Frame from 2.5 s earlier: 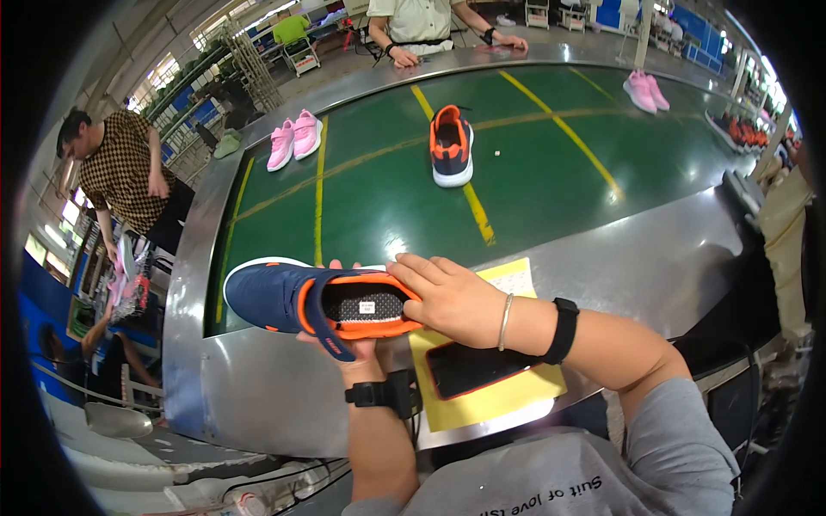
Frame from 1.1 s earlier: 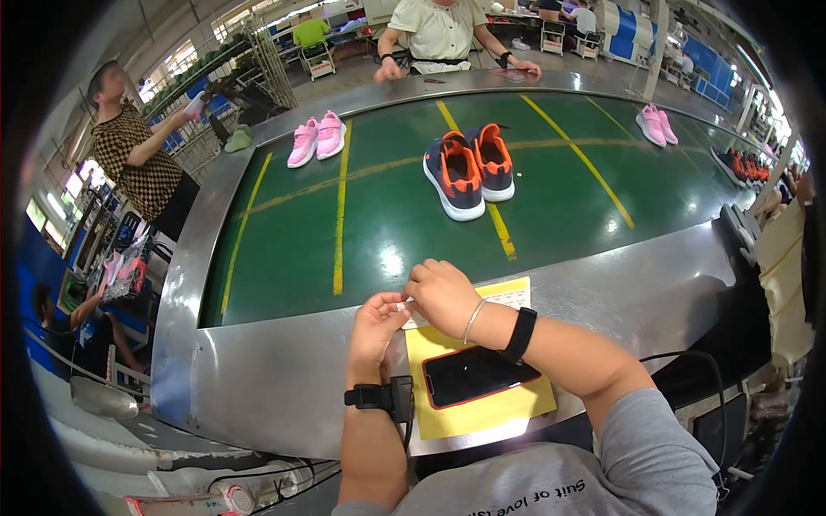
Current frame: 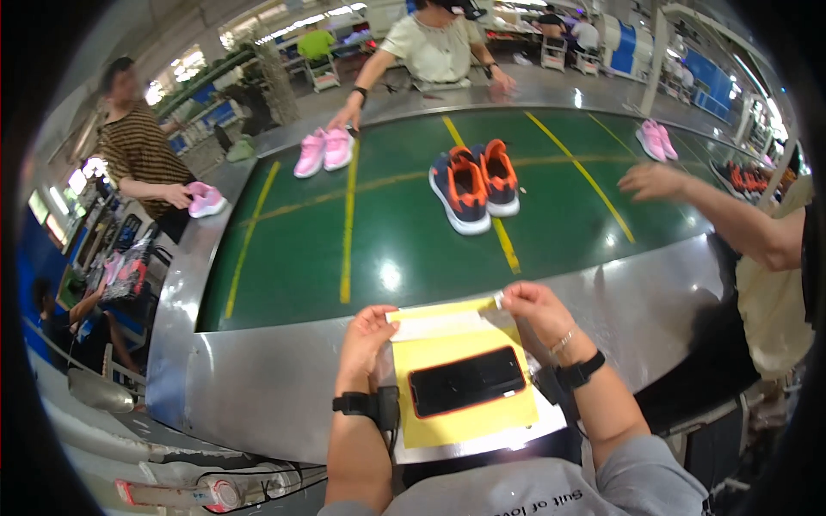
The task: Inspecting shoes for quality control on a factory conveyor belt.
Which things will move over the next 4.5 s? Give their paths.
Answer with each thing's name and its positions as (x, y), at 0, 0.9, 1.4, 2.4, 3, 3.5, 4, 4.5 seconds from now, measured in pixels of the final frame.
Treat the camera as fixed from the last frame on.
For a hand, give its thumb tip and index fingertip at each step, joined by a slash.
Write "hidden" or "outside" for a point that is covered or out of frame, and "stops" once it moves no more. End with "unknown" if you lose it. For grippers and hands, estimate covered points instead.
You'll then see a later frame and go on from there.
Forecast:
small white sticker: hidden hidden (516, 302) (528, 286) stops
right hand: (506, 303)/(505, 303) (509, 315)/(509, 315) (519, 301)/(517, 305) (533, 288)/(530, 287) stops

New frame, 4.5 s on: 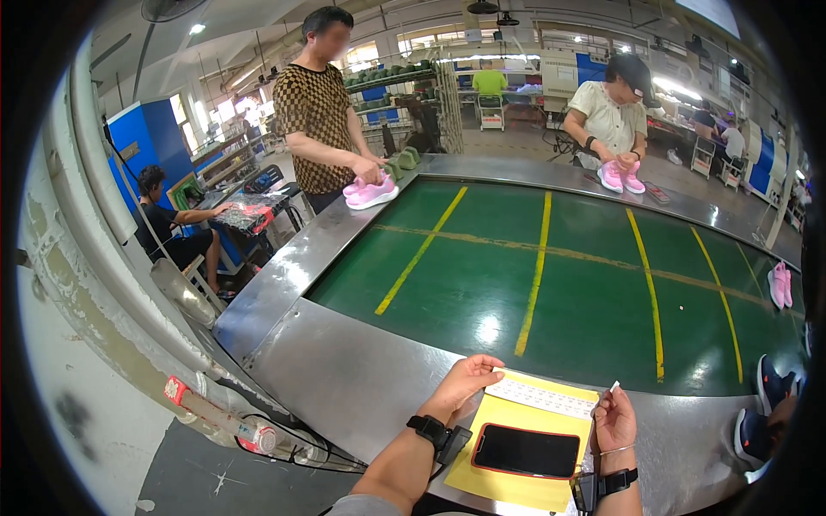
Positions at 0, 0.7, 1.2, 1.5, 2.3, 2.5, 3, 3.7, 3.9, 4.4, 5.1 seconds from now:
pink sneaker: (632, 178) (632, 178) (632, 178) (632, 178) (632, 178) (632, 178) (632, 178) (483, 245) (483, 250) (444, 334) (428, 340)
white sticker strip: (541, 397) (542, 395) (543, 395) (543, 395) (543, 395) (544, 396) (512, 386) stops
small white sticker: (614, 386) (613, 386) (613, 386) (614, 385) (614, 386) (615, 387) (575, 345) hidden hidden hidden hidden
left hand: (501, 376)/(502, 367) (502, 374)/(501, 366) (501, 374)/(501, 366) (501, 372)/(500, 366) (500, 374)/(500, 366) (500, 374)/(501, 367) (495, 365)/(496, 360) (487, 362)/(491, 362) (483, 360)/(486, 360) (402, 332)/(448, 318) (399, 346)/(440, 318)
right hand: (618, 388)/(615, 388) (616, 390)/(614, 388) (616, 389)/(614, 388) (616, 389)/(614, 388) (617, 389)/(614, 389) (618, 390)/(615, 390) (581, 348)/(586, 347) (482, 277)/(480, 271) (492, 290)/(491, 283) (509, 380)/(504, 376) (465, 355)/(468, 355)

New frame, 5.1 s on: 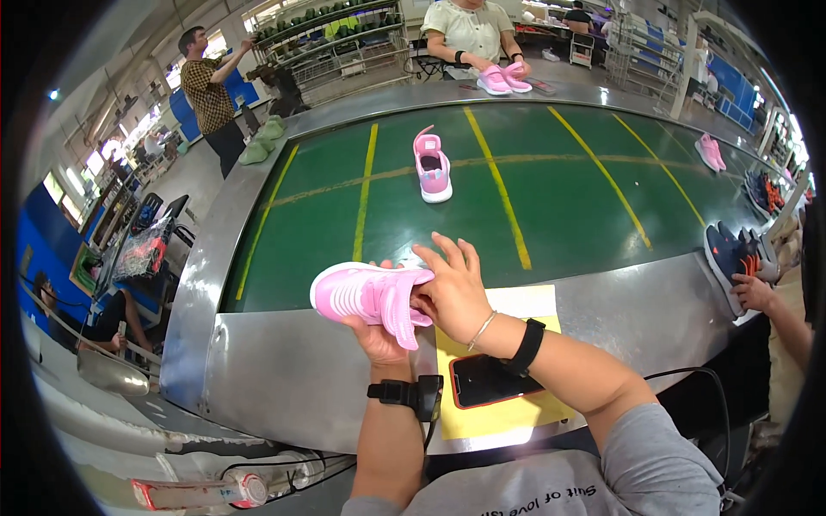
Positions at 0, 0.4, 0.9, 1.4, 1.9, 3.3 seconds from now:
pink sneaker: (372, 298) (366, 304) (376, 299) (373, 196) (402, 181) (641, 293)
pink sneaker: (432, 168) (432, 168) (432, 168) (432, 168) (441, 159) (682, 286)
left hand: (343, 320)/(373, 269) (339, 331)/(364, 270) (335, 303)/(366, 271) (338, 298)/(385, 273) (355, 294)/(394, 282) (357, 289)/(385, 284)
right hand: (419, 298)/(422, 297) (413, 292)/(410, 275) (431, 321)/(426, 310) (413, 245)/(415, 229) (427, 215)/(418, 177) (652, 339)/(666, 326)

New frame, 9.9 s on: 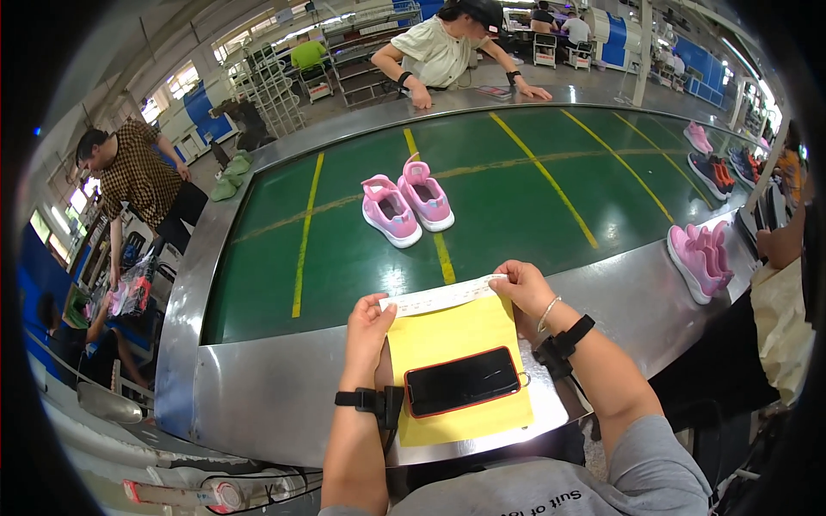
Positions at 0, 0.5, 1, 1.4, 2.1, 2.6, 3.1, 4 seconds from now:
white sticker strip: (443, 297) (437, 304) (440, 331) (415, 336) (398, 332) (408, 325) (401, 324) (413, 324)
smartphone in red case: (462, 382) (447, 384) (451, 384) (436, 375) stops
yellow paper sheet: (456, 348) (456, 348) (454, 419) (444, 406) stops
left hand: (390, 305)/(385, 298) (388, 310)/(382, 307) (393, 333)/(382, 333) (384, 337)/(374, 338) (370, 339)/(366, 338) (360, 337)/(360, 337) (358, 335)/(359, 334) (362, 333)/(368, 336)
right hand: (490, 282)/(495, 282) (454, 409)/(429, 367) (458, 411)/(430, 370) (438, 338)/(432, 309) (416, 331)/(422, 325) (454, 313)/(459, 309) (370, 327)/(371, 320) (373, 336)/(375, 332)

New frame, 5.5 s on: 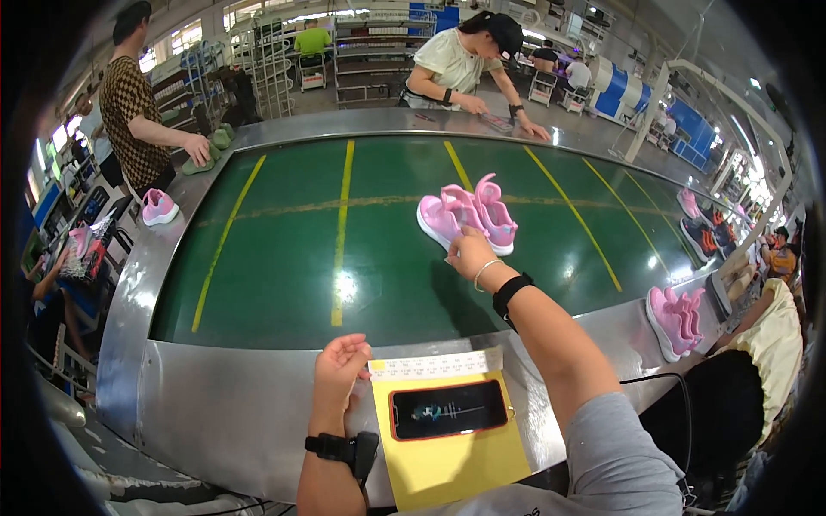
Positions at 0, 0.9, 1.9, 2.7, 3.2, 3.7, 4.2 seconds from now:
pink sneaker: (452, 222) (289, 350) (277, 374) (264, 369) (265, 356) (272, 350) (398, 246)
small white sticker: hidden (361, 358) hidden hidden (306, 367) (307, 369) hidden
left hand: (365, 347)/(362, 337) (304, 379)/(301, 312) (274, 353)/(285, 308) (265, 360)/(273, 305) (263, 357)/(290, 306) (266, 370)/(293, 315) (274, 337)/(305, 315)
right hand: (452, 258)/(454, 255) (376, 365)/(377, 356) (328, 364)/(326, 352) (318, 359)/(315, 347) (336, 382)/(323, 363) (335, 397)/(312, 379) (436, 293)/(430, 276)

